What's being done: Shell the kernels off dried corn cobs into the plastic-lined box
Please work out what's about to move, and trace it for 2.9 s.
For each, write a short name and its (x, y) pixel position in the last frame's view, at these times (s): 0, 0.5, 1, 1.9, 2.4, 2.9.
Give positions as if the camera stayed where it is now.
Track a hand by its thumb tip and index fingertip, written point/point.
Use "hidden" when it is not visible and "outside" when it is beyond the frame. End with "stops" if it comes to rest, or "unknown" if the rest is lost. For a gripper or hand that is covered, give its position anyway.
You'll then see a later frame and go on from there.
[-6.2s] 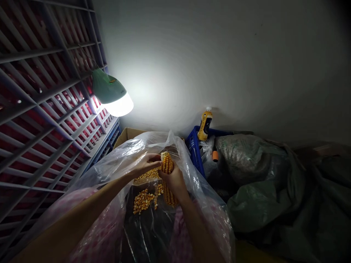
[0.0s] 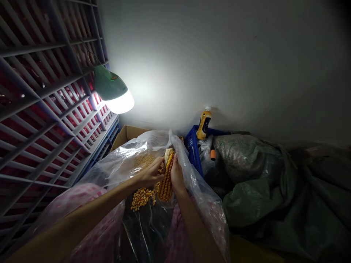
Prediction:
left hand: (163, 175)/(172, 159) (166, 175)/(171, 158) (165, 174)/(172, 163) (171, 169)/(174, 162) (167, 161)/(173, 168) (168, 166)/(172, 174)

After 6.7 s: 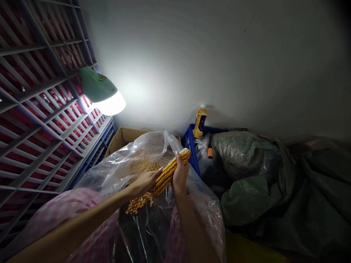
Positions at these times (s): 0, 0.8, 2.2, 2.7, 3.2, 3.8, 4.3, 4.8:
dried yellow corn cob: (167, 174) (165, 177) (160, 175) (163, 177) (161, 170) (163, 180) (162, 178) (162, 181)
left hand: (164, 168)/(165, 182) (162, 168)/(170, 173) (160, 164)/(162, 171) (162, 170)/(163, 164) (160, 172)/(163, 168) (162, 169)/(163, 166) stops
right hand: (175, 153)/(175, 155) (170, 157)/(171, 158) (177, 154)/(170, 156) (174, 154)/(163, 159) (165, 157)/(160, 162) (170, 154)/(163, 160) (169, 155)/(162, 161) (173, 153)/(161, 160)

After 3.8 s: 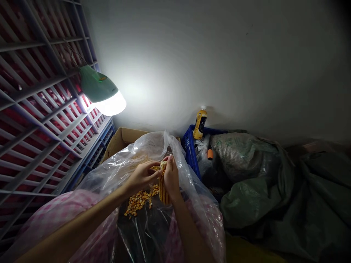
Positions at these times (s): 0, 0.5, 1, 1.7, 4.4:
dried yellow corn cob: (163, 182) (163, 180) (162, 183) (163, 184) (162, 189)
left hand: (163, 171)/(164, 168) (158, 171)/(162, 168) (163, 172)/(163, 167) (162, 173)/(163, 167) (155, 176)/(168, 168)
right hand: (171, 156)/(164, 161) (170, 157)/(163, 162) (174, 155)/(162, 161) (174, 155)/(163, 161) (179, 155)/(166, 161)

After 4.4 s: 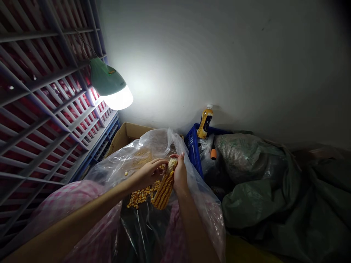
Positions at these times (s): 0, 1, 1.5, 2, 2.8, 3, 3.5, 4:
dried yellow corn cob: (165, 185) hidden hidden (155, 167) (158, 165) (158, 163) (160, 165) (162, 166)
right hand: (184, 152)/(170, 157) (139, 193)/(127, 191) (146, 185)/(138, 186) (181, 157)/(179, 156) (153, 165)/(158, 159) (151, 166)/(157, 157) (154, 171)/(158, 159) (156, 172)/(160, 159)

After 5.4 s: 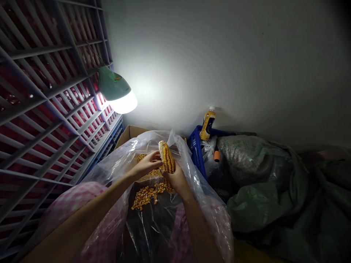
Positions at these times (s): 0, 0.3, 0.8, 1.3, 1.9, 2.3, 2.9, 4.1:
right hand: (162, 172)/(165, 160) (160, 173)/(163, 161) (160, 173)/(164, 161) (162, 172)/(164, 160) (161, 171)/(164, 160) (160, 172)/(164, 159) (159, 173)/(163, 159) (175, 157)/(167, 156)

